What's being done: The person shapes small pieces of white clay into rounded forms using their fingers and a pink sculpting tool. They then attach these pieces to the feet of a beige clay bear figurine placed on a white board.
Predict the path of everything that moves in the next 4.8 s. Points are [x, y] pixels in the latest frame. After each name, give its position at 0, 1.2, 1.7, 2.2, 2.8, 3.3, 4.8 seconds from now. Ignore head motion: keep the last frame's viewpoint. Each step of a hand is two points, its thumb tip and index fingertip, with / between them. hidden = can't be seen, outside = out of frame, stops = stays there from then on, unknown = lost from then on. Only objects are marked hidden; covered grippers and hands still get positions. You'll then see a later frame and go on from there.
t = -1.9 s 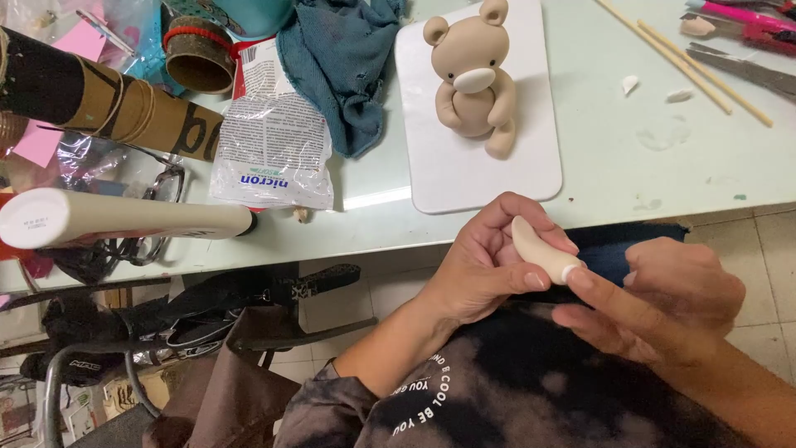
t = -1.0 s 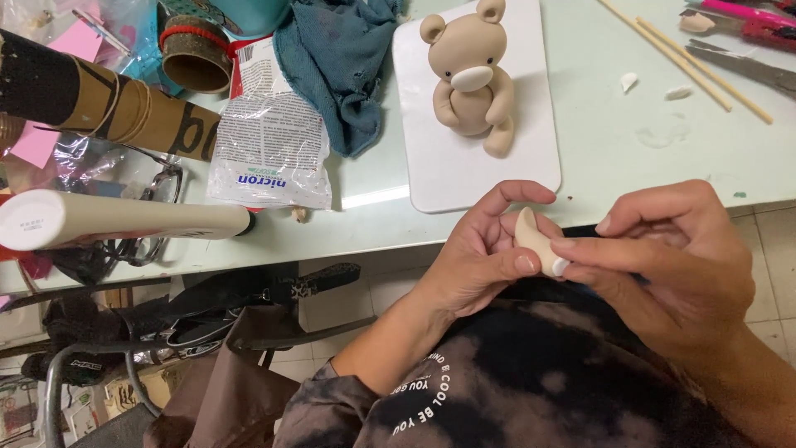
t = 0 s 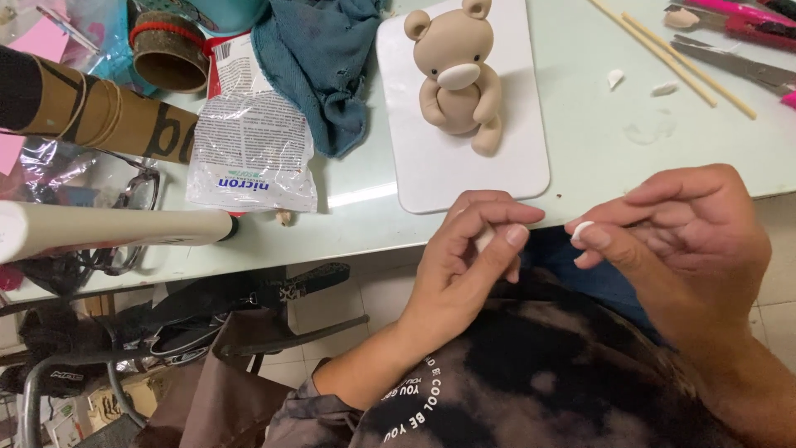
beige clay bear leg: [485, 239] [476, 245] [482, 251] [481, 250] [479, 249] [480, 251] [424, 203]
small white clay disc: [581, 230] [562, 236] [553, 238] [553, 231] [548, 230] [549, 234] [591, 205]
left hand: [514, 230]/[535, 215] [532, 244]/[538, 216] [536, 242]/[541, 231] [531, 239]/[540, 226] [527, 235]/[533, 226] [535, 239]/[535, 232] [456, 216]/[417, 172]
right hand: [587, 227]/[641, 202] [560, 234]/[598, 210] [558, 241]/[577, 216] [563, 229]/[566, 231] [553, 238]/[557, 230] [568, 232]/[556, 223] [602, 200]/[597, 201]

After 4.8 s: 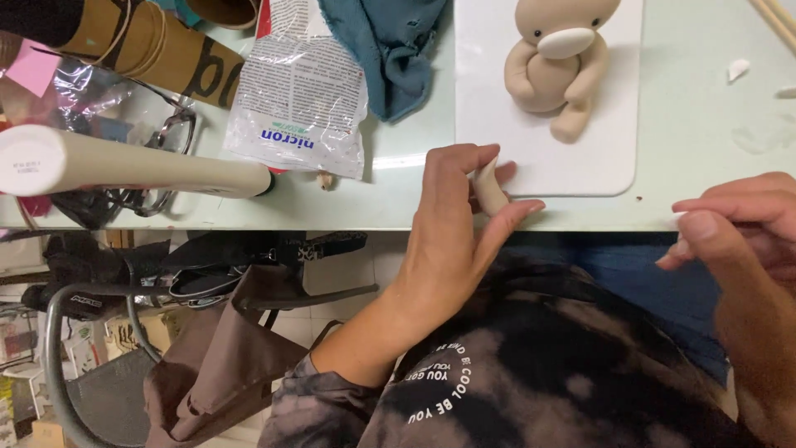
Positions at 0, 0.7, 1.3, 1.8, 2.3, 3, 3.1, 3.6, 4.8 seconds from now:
beige clay bear leg: [489, 189] [486, 155] stops
small white clay disc: [680, 217] [647, 215] [629, 235] [644, 238] [638, 247] [621, 231] [621, 221] [630, 225] [649, 226]
left hand: [529, 210]/[493, 155] [510, 172]/[497, 133] [625, 251]/[617, 214] [632, 240]/[639, 226] [627, 249]/[635, 232] [611, 230]/[609, 217] [607, 222]/[599, 209] [624, 237]/[598, 218] [635, 241]/[621, 219]
right hand: [698, 213]/[689, 213] [662, 211]/[652, 218] [636, 233]/[621, 205] [647, 227]/[678, 230] [710, 254]/[685, 196] [733, 223]/[764, 156] [745, 285]/[773, 189] [632, 357]/[654, 231] [666, 356]/[678, 235]

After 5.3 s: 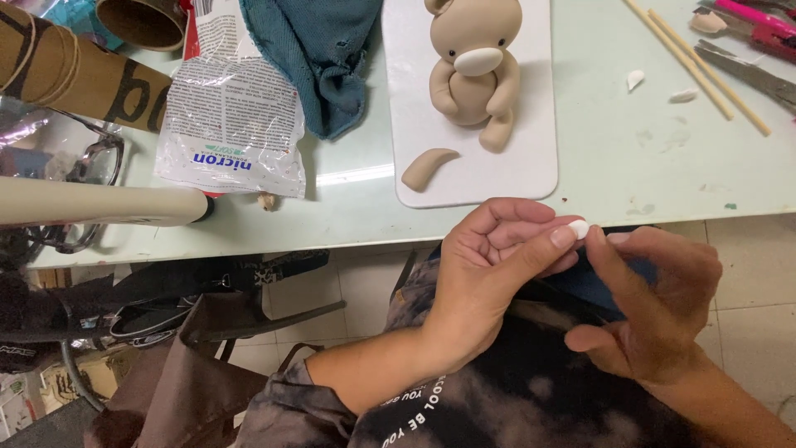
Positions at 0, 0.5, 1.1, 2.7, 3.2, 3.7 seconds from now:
small white clay disc: [578, 229] [585, 232] [588, 232] [560, 224] [545, 202] [545, 184]
left hand: [562, 237]/[555, 220] [567, 242]/[561, 228] [565, 240]/[567, 221] [552, 227]/[553, 218] [533, 207]/[538, 196] [530, 189]/[515, 167]
right hand: [579, 348]/[597, 239] [584, 339]/[609, 226] [616, 249]/[651, 213] outside unknown

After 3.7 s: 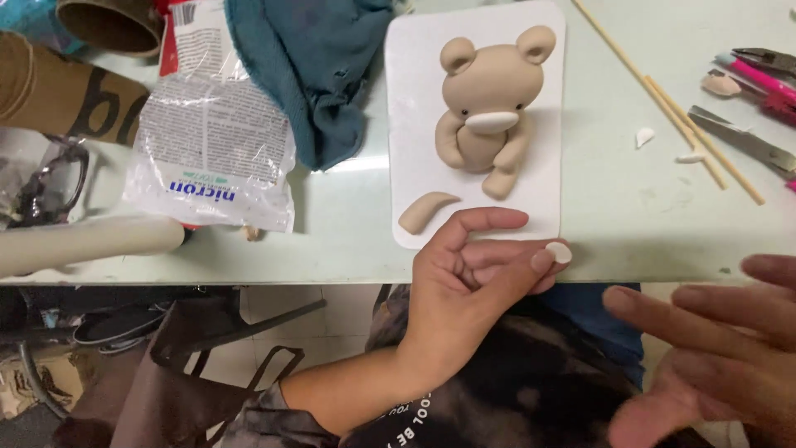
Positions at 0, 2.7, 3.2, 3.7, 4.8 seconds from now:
beige clay bear leg: [423, 210] [419, 199] [449, 267] [459, 285] [470, 300]
small white clay disc: [558, 253] hidden [482, 289] [471, 304] [484, 325]
left hand: [544, 260]/[526, 227] [421, 231]/[425, 208] [451, 295]/[452, 256] [457, 314]/[463, 278] [478, 336]/[476, 296]
right hand: outside/[691, 365] [656, 265]/[646, 263] [494, 295]/[540, 245] [484, 303]/[532, 251] [500, 321]/[521, 246]

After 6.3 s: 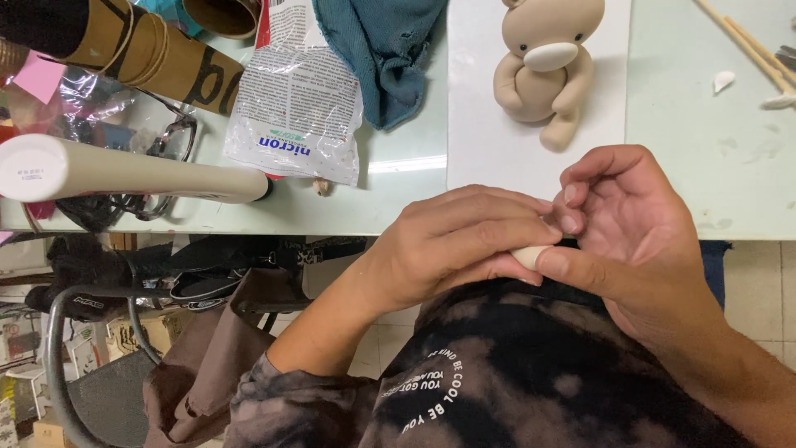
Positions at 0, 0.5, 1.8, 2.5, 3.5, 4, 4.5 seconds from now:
beige clay bear leg: [527, 255] [522, 256] [517, 263] [521, 267] [474, 152] [478, 137] [488, 131]
small white clay disc: [537, 256] [536, 259] [533, 266] [537, 273] [500, 191] [487, 160] [497, 150]
left hand: [536, 274]/[548, 229] [532, 277]/[541, 233] [525, 285]/[541, 239] [529, 292]/[546, 244] [469, 169]/[495, 159] [487, 176]/[463, 117] [491, 161]/[475, 103]
right hand: [545, 259]/[577, 177] [576, 251]/[585, 177] [548, 263]/[622, 256] [578, 316]/[629, 348] unknown

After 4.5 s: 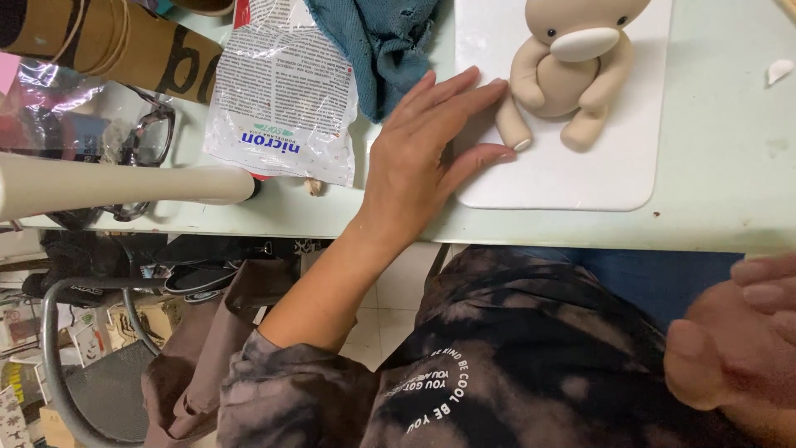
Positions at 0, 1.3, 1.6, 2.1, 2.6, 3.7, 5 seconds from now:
beige clay bear leg: [511, 121] [533, 109] [530, 118] [527, 109] [522, 113] [506, 222] [516, 231]
small white clay disc: [522, 144] [545, 130] [539, 134] [537, 130] [535, 140] [530, 225] [544, 237]
left hand: [512, 154]/[497, 87] [473, 136]/[499, 119] [508, 142]/[521, 113] [482, 116]/[520, 94] [512, 141]/[529, 118] [495, 230]/[541, 196] [525, 254]/[541, 209]
right hand: [682, 337]/[703, 344] outside/[795, 230] [647, 290]/[655, 184] [521, 285]/[555, 163] [598, 188]/[638, 193] [542, 329]/[559, 215] [568, 362]/[566, 239]

